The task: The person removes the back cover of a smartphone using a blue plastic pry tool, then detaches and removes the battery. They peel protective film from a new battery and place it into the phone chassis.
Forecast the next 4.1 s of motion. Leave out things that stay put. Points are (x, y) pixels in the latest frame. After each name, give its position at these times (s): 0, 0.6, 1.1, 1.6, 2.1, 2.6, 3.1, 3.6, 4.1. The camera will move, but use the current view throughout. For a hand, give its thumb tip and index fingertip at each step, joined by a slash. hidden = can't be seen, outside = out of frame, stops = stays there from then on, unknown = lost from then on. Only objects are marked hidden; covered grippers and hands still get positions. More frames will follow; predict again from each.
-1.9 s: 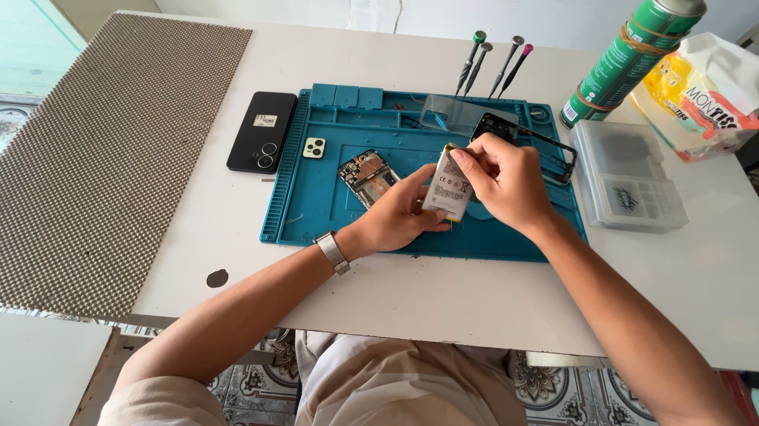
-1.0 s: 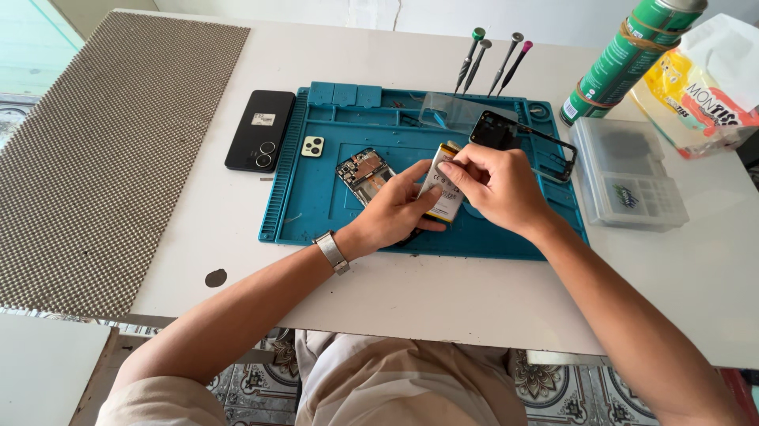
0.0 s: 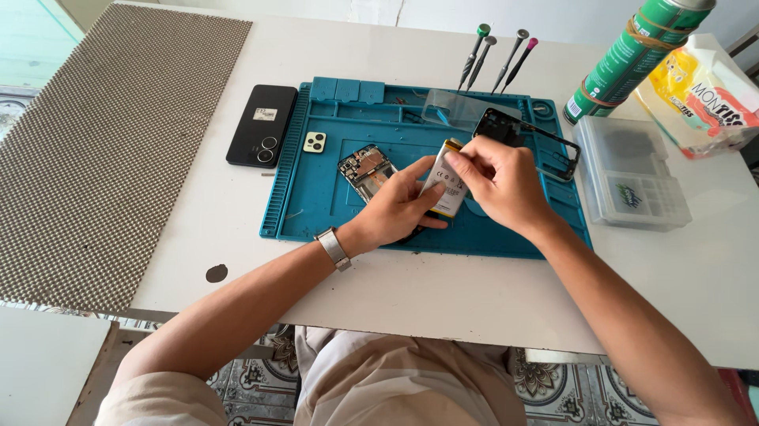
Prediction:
white phone battery with yellow edges: (447, 179) (445, 179) (443, 182) (443, 183) (443, 184) (439, 182) (432, 175) stops
left hand: (444, 188)/(452, 160) (442, 184)/(450, 162) (436, 169)/(444, 171) (434, 167)/(447, 167) (446, 194)/(447, 172) (450, 190)/(445, 171) (435, 169)/(436, 165) (439, 174)/(435, 169) (439, 175)/(435, 169)
right hand: (449, 159)/(460, 170) (451, 161)/(458, 176) (460, 155)/(467, 175) (463, 158)/(477, 168) (460, 155)/(491, 171) (461, 156)/(472, 160) (457, 151)/(458, 143) (457, 154)/(459, 148) (456, 156)/(459, 152)

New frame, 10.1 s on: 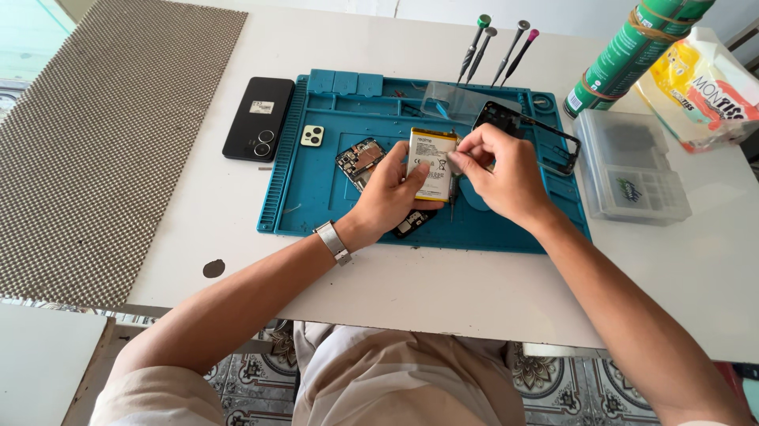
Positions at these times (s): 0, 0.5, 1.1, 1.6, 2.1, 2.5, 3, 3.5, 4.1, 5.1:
left hand: (427, 163)/(429, 162) (427, 163)/(427, 162) (425, 161)/(427, 161) (424, 160)/(425, 165) (423, 159)/(425, 164) (424, 160)/(429, 165) (424, 160)/(427, 166) (422, 154)/(437, 162) (410, 141)/(444, 157) (409, 143)/(442, 155)
right hand: (454, 152)/(465, 152) (455, 153)/(465, 153) (451, 154)/(460, 154) (447, 160)/(455, 158) (445, 160)/(456, 158) (444, 162)/(457, 162) (441, 168)/(456, 166) (445, 167)/(459, 167) (440, 170)/(451, 169) (432, 169)/(442, 168)

